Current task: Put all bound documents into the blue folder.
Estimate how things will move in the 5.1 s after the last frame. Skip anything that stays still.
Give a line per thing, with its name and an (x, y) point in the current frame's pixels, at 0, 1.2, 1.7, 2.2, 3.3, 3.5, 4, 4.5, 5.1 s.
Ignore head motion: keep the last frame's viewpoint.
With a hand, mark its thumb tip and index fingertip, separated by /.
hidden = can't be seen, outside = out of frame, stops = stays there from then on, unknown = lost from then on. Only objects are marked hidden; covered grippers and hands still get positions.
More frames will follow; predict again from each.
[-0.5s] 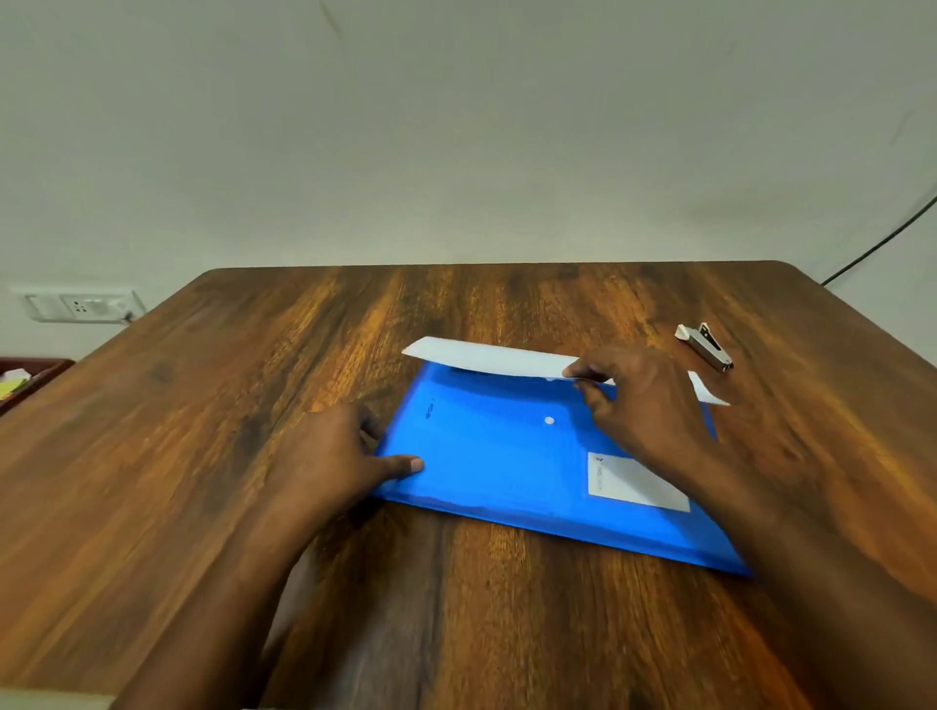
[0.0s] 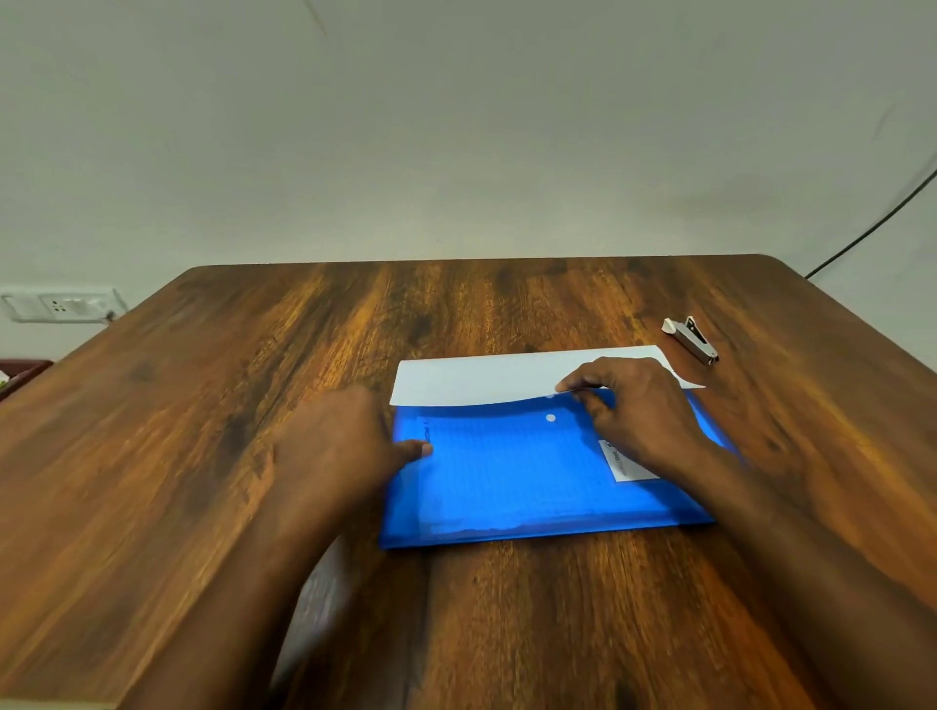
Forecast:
blue plastic folder with white flap: (545, 439) (554, 435) (553, 436) (552, 436) (517, 442) (521, 441) (522, 435) (494, 335) (490, 323)
left hand: (432, 439)/(378, 440) (538, 405)/(547, 404) (530, 415)/(553, 407) (518, 429)/(545, 417) (460, 439)/(439, 374) (430, 416)/(389, 378) (387, 414)/(366, 428) (379, 308)/(377, 311) (378, 317)/(375, 329)
right hand: (577, 392)/(562, 381) (577, 415)/(557, 401) (574, 434)/(549, 411) (574, 447)/(553, 422) (563, 438)/(593, 379) (596, 409)/(649, 367) (638, 415)/(667, 419) (596, 311)/(611, 315) (588, 299)/(594, 297)

